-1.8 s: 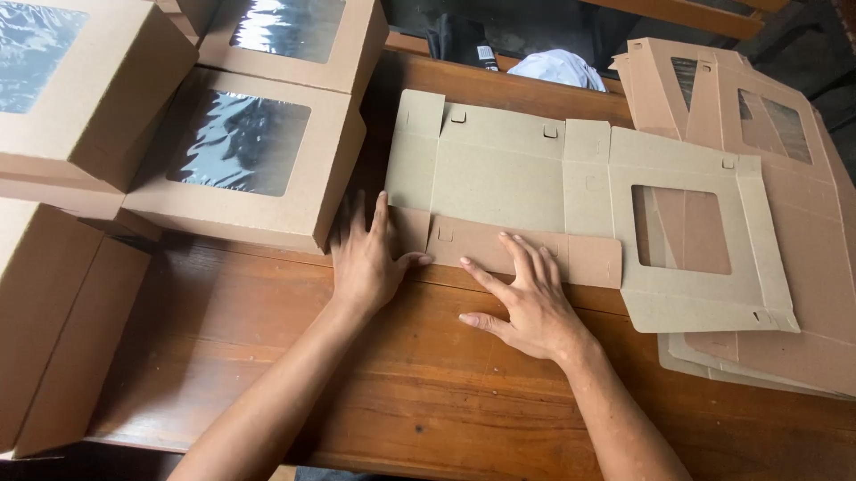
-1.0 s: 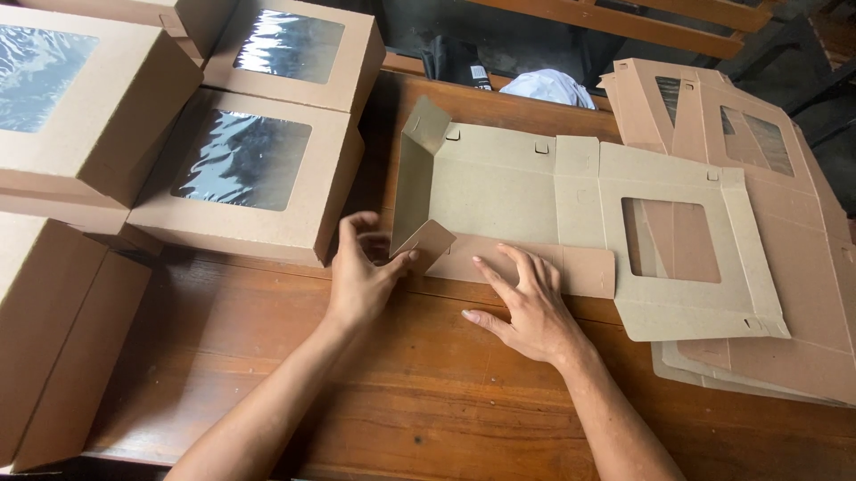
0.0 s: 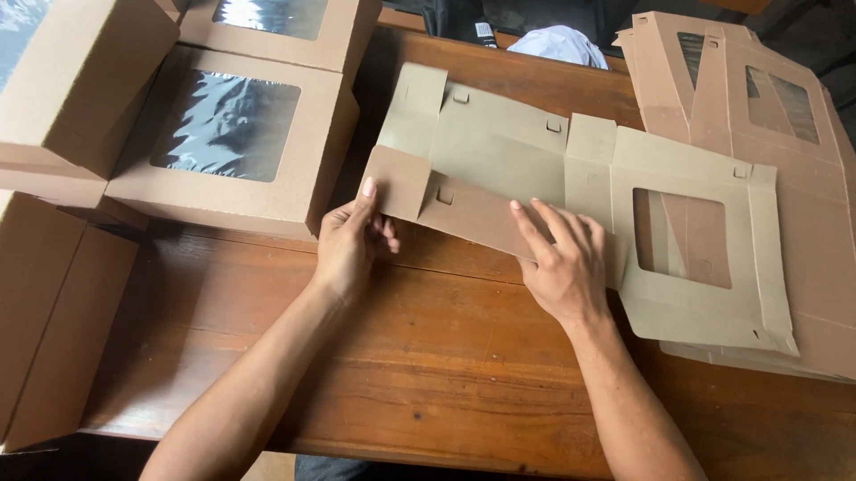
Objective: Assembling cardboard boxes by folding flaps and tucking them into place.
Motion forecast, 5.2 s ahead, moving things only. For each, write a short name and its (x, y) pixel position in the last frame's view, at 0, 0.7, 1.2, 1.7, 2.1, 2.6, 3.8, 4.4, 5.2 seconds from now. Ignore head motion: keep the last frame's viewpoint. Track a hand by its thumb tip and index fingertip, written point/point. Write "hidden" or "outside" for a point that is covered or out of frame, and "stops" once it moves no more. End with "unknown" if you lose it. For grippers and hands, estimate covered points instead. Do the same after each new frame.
left hand: (371, 181)/(380, 228) (396, 199)/(406, 245) (410, 208)/(414, 254) (415, 212)/(418, 261) (408, 210)/(399, 259) (396, 202)/(391, 245) (377, 191)/(376, 228) (374, 189)/(378, 230) (363, 188)/(372, 230)
right hand: (518, 243)/(514, 209) (508, 253)/(505, 220) (502, 256)/(501, 222) (501, 257)/(499, 222) (503, 257)/(501, 222) (505, 256)/(503, 224) (514, 252)/(511, 222) (516, 250)/(514, 221) (519, 251)/(518, 221)

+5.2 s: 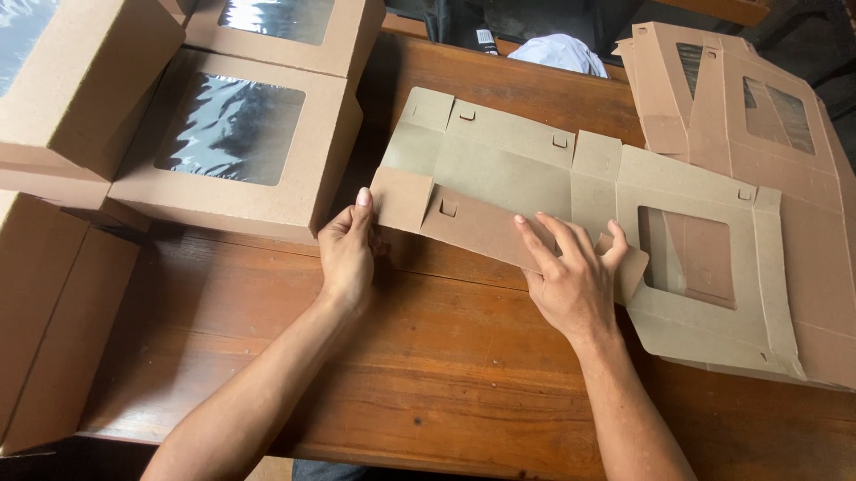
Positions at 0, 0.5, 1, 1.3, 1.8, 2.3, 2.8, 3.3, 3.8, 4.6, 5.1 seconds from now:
left hand: (367, 193)/(375, 235) (366, 193)/(371, 234) (369, 192)/(372, 236) (377, 196)/(378, 239) (392, 203)/(388, 239) (400, 207)/(397, 249) (407, 213)/(403, 251) (415, 215)/(411, 253) (420, 220)/(412, 260) (406, 215)/(402, 251) (400, 209)/(398, 245)

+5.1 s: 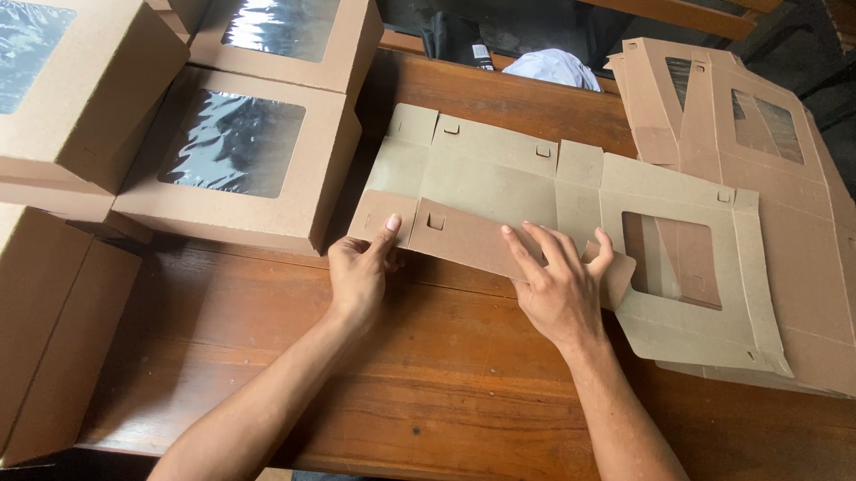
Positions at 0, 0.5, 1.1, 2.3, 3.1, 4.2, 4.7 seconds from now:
left hand: (398, 219)/(396, 255) (385, 214)/(383, 247) (374, 208)/(376, 247) (369, 206)/(372, 246) (385, 211)/(385, 253) (396, 217)/(393, 263) (401, 223)/(402, 267)
right hand: (509, 265)/(507, 238) (516, 260)/(510, 234) (537, 253)/(518, 228) (541, 254)/(523, 229) (533, 258)/(522, 231) (525, 260)/(508, 235) (523, 263)/(507, 234)

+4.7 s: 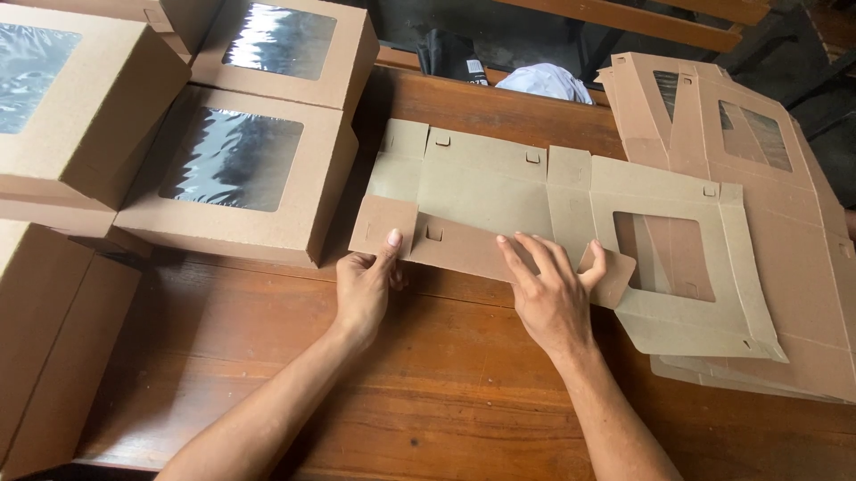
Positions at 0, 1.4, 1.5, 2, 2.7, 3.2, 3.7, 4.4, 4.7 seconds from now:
unfolded cardboard box blank with window: (570, 220) (556, 221) (555, 222) (553, 223) (552, 232) (553, 233) (553, 234) (565, 222) (560, 219)
left hand: (397, 234)/(398, 277) (392, 227)/(391, 266) (394, 227)/(397, 272) (408, 236)/(409, 278) (438, 261)/(436, 298) (447, 270)/(448, 307) (455, 270)/(455, 304) (482, 261)/(484, 294) (478, 257)/(482, 288)
right hand: (518, 271)/(502, 243) (511, 270)/(495, 248) (507, 273)/(492, 251) (490, 277)/(486, 256) (477, 284)/(475, 265) (472, 283)/(469, 264) (480, 280)/(474, 258) (493, 266)/(485, 249) (500, 264)/(490, 247)

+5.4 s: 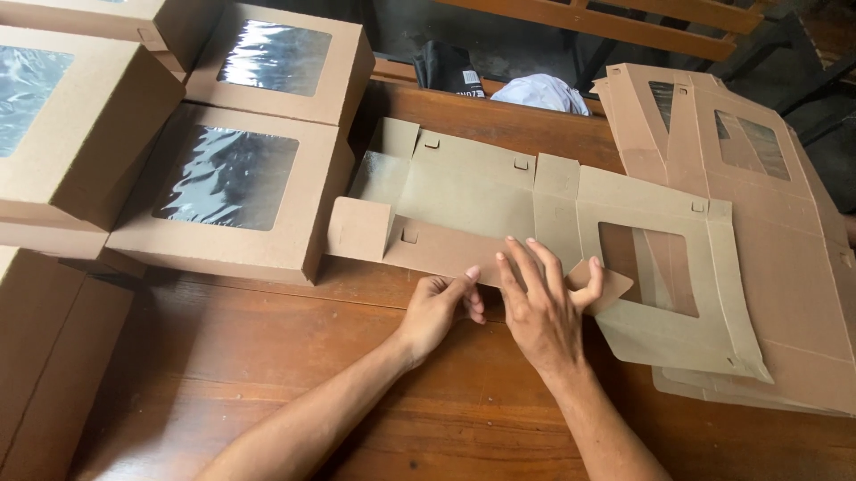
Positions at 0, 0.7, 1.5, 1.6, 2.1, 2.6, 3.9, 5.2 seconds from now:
unfolded cardboard box blank with window: (556, 228) (560, 219) (558, 216) (558, 215) (559, 212) (557, 209) (563, 209) (555, 209)
left hand: (477, 269)/(481, 302) (445, 251)/(452, 290) (428, 241)/(434, 282) (427, 239)/(433, 282) (415, 232)/(421, 280) (413, 232)/(420, 283) (408, 233)/(422, 280) (427, 240)/(424, 276)
right hand: (506, 278)/(501, 259) (521, 272)/(521, 257) (536, 268)/(532, 258) (535, 269)/(532, 258) (550, 264)/(545, 254) (550, 273)/(552, 256) (533, 256)/(511, 278) (542, 255)/(522, 284)

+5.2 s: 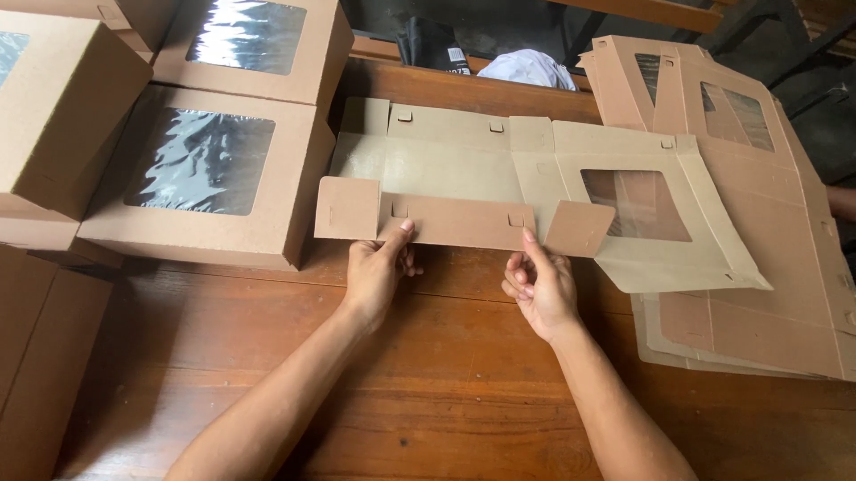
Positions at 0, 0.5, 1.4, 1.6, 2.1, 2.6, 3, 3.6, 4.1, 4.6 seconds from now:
unfolded cardboard box blank with window: (538, 184) (546, 183) (562, 194) (562, 194) (570, 200) (582, 206) (587, 208) (573, 203) (556, 196) (536, 183)
left hand: (410, 220)/(408, 257) (397, 220)/(406, 248) (411, 228)/(421, 261) (413, 231)/(422, 266) (425, 241)/(434, 275) (444, 253)/(451, 292) (467, 262)/(474, 308) (437, 243)/(443, 286) (421, 229)/(427, 269) (386, 206)/(392, 243)
right hand: (526, 232)/(507, 262) (527, 233)/(509, 261) (503, 245)/(489, 276) (500, 247)/(489, 276) (484, 256)/(474, 287) (469, 269)/(461, 299) (462, 274)/(458, 308) (500, 249)/(485, 282) (502, 245)/(492, 272) (573, 221)/(527, 253)

